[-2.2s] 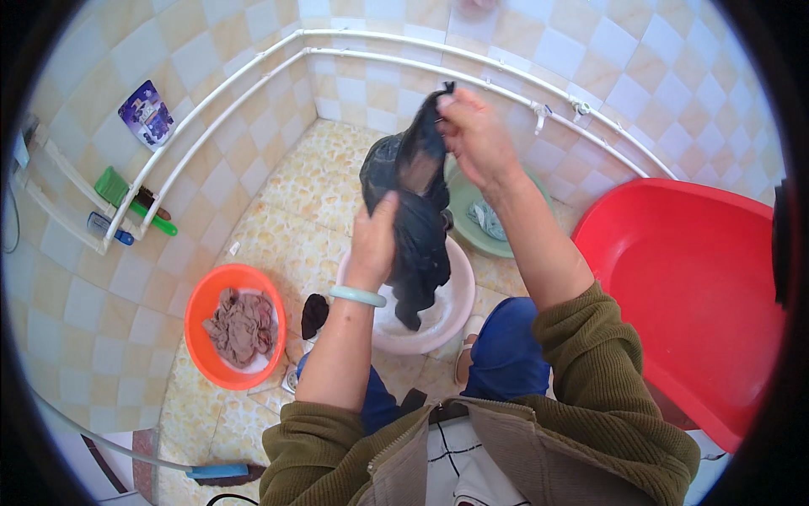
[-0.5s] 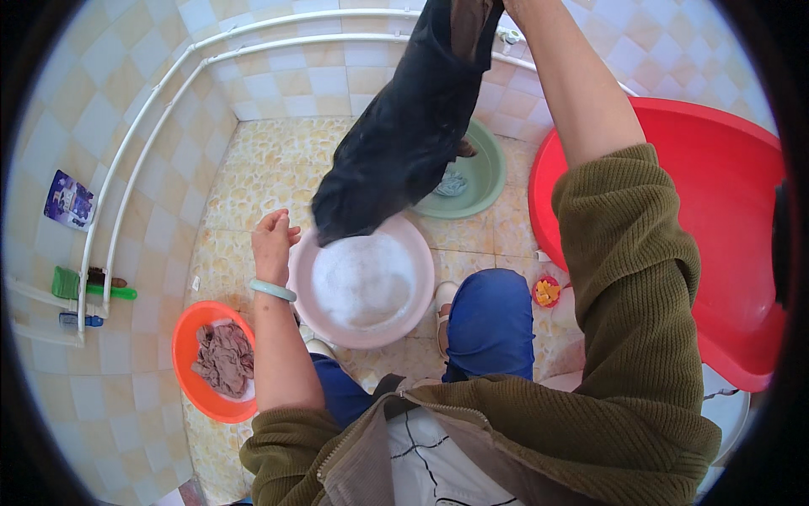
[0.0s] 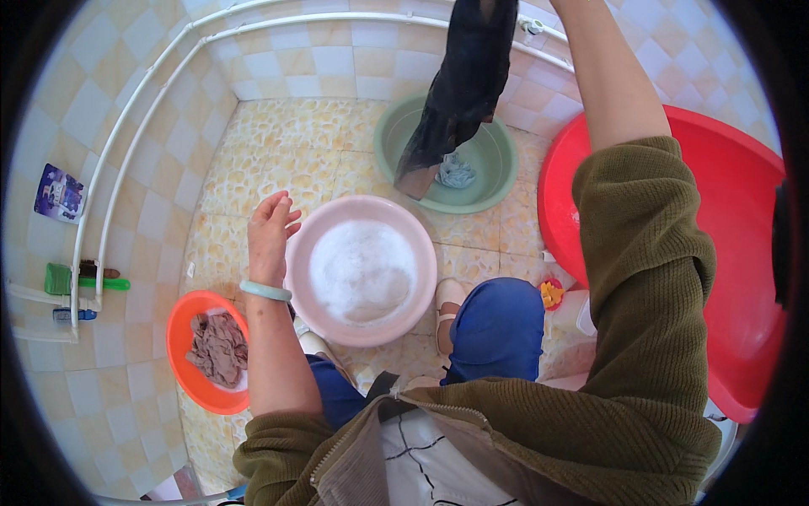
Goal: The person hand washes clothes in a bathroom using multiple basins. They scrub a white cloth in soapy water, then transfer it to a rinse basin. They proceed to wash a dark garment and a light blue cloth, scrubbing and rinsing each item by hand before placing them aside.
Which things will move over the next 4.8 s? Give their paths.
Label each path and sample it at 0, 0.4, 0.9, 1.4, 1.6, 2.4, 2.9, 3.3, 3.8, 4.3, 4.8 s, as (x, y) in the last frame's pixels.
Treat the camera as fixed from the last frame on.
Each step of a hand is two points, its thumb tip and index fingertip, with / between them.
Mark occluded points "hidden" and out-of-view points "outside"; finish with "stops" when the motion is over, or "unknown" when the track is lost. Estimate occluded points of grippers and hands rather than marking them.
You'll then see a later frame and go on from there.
large black garment with brown lining: (461, 89) (472, 88) (447, 162) stops
off-white cloth: hidden hidden hidden hidden hidden (331, 281) (361, 267) (359, 279) (354, 280) (325, 281) (361, 274)
left hand: (285, 199)/(286, 194) (290, 210)/(289, 205) (296, 221)/(293, 218) (319, 279)/(322, 279) (321, 287)/(324, 289) (316, 273)/(332, 267) (338, 263)/(336, 261) (337, 287)/(329, 287) (327, 278)/(339, 287) (309, 259)/(331, 253) (335, 256)/(348, 253)
right hand: outside outside (405, 214)/(396, 211) (392, 301)/(386, 294) (396, 292)/(389, 279) (323, 310)/(321, 288) (372, 245)/(385, 242) (380, 276)/(383, 260) (370, 275)/(361, 266) (331, 326)/(315, 319) (359, 251)/(362, 252)

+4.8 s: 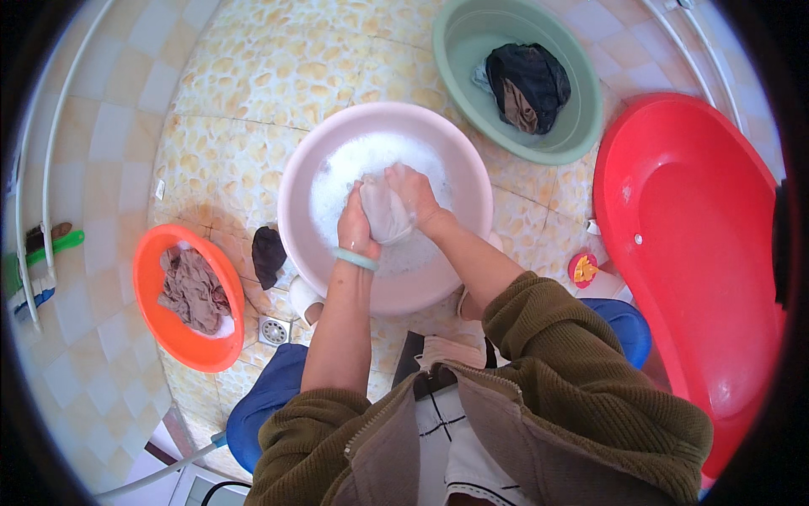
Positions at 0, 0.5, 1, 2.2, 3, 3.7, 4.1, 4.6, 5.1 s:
off-white cloth: (384, 209) (374, 210) (345, 216) (390, 187) (386, 203) (399, 196) (401, 189) (401, 195) (479, 182)
left hand: (352, 183)/(370, 178) (370, 230)/(346, 217) (317, 193)/(349, 179) (351, 199)/(383, 208) (348, 179)/(375, 171) (386, 185)/(401, 172) (431, 201)/(427, 182) (426, 198)/(409, 189) (448, 185)/(494, 178)
right hand: (384, 175)/(387, 176) (396, 210)/(397, 194) (337, 265)/(328, 234) (401, 156)/(400, 152) (397, 174)/(387, 176) (393, 153)/(393, 142) (366, 163)/(372, 160) (375, 167)/(391, 174) (491, 72)/(408, 83)

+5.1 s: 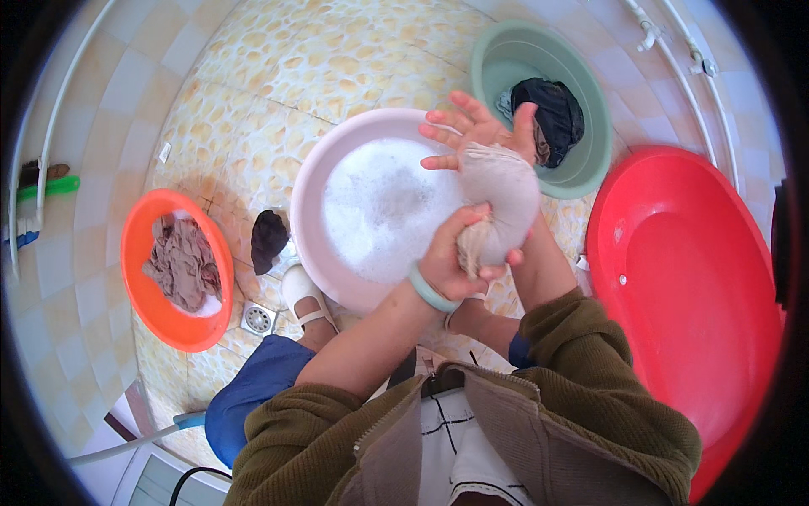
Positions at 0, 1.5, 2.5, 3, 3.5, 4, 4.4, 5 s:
off-white cloth: (498, 202) (410, 205) (508, 92) stops
small black cloth: (268, 239) (268, 239) (268, 239) (268, 229) (271, 164) (377, 172) (394, 185) (387, 191)
left hand: (477, 200)/(517, 201) (434, 218)/(400, 192) (270, 164)/(250, 157) (279, 243)/(251, 232) (240, 155)/(243, 152) (303, 170)/(322, 155) (385, 219)/(386, 185) (375, 219)/(360, 200)
right hand: (533, 105)/(457, 98) (404, 179)/(403, 174) (491, 129)/(489, 120) (450, 160)/(443, 157) (405, 169)/(395, 163) (442, 144)/(437, 136) (421, 198)/(425, 168) (421, 203)/(424, 176)

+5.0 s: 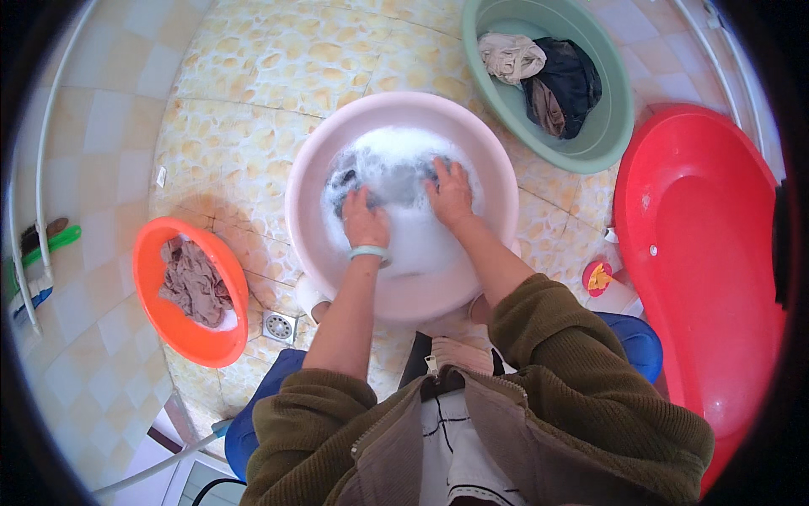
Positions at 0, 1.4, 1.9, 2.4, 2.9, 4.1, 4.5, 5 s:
small black cloth: (392, 181) (376, 193) (370, 207) (382, 198) (377, 185) (390, 194) (370, 218) (374, 229)
left hand: (384, 211)/(366, 193) (350, 201)/(351, 206) (350, 184)/(376, 183) (372, 189)/(386, 179) (358, 186)/(380, 184) (347, 195)/(356, 196) (365, 187)/(374, 177) (368, 200)/(373, 198)
right hand: (432, 189)/(431, 158) (412, 198)/(410, 173) (357, 252)/(354, 241) (383, 185)/(385, 186) (365, 213)/(375, 216) (420, 208)/(411, 184) (357, 298)/(337, 276) (371, 214)/(376, 204)

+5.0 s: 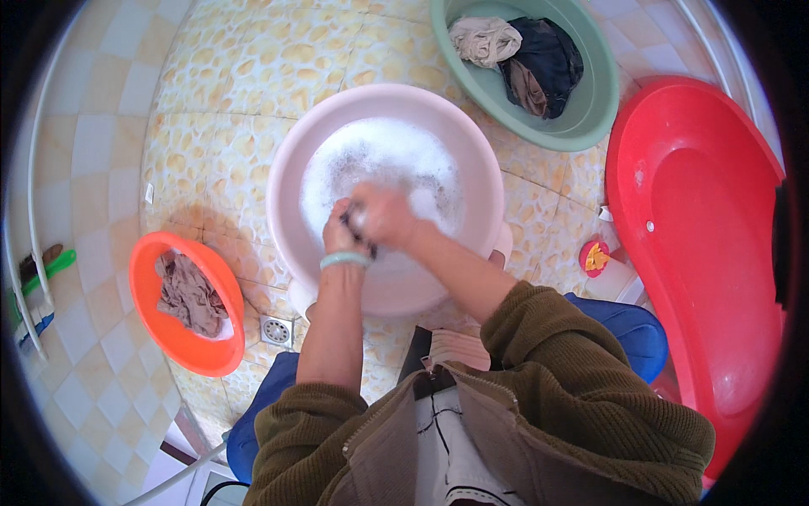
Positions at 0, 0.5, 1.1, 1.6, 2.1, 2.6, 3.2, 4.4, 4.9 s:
small black cloth: (356, 226) (369, 177) (336, 235) (367, 194) (378, 198) (368, 208) (385, 182) (404, 182) (423, 190)
left hand: (350, 197)/(355, 195) (332, 200)/(323, 189) (339, 191)/(344, 176) (342, 187)/(356, 176) (374, 229)/(365, 206) (307, 159)/(340, 153) (411, 199)/(407, 175) (445, 208)/(434, 201) (455, 204)/(436, 190)
right hand: (353, 212)/(357, 201) (403, 202)/(395, 185) (335, 301)/(313, 286) (382, 172)/(387, 166) (406, 192)/(396, 177) (393, 190)/(369, 176) (387, 133)/(389, 130) (387, 155)/(383, 150) (390, 153)/(382, 147)

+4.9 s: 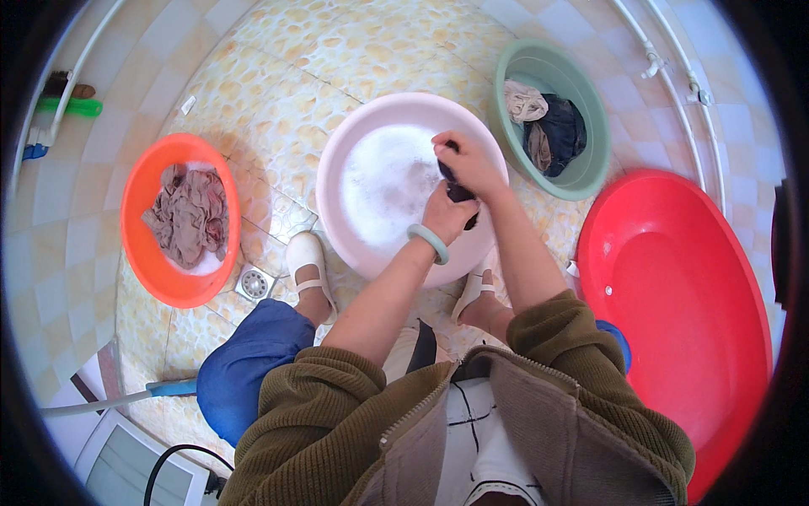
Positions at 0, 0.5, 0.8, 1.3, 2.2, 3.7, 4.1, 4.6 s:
small black cloth: (455, 185) (529, 170) (494, 169) (436, 174) (491, 148) (389, 146) (351, 142) (356, 126)
pink basin: (412, 188) (412, 188) (412, 188) (412, 188) (412, 188) (412, 188) (413, 195) (368, 152)
left hand: (478, 201)/(463, 190) (513, 184)/(542, 181) (510, 179)/(512, 178) (468, 192)/(442, 179) (477, 158)/(518, 157) (407, 176)/(391, 163) (375, 157)/(360, 153) (380, 144)/(364, 141)
right hand: (442, 149)/(435, 144) (590, 126)/(575, 85) (482, 111)/(469, 117) (425, 146)/(426, 150) (539, 90)/(481, 58) (467, 167)/(481, 151) (482, 230)/(480, 226) (422, 208)/(419, 202)

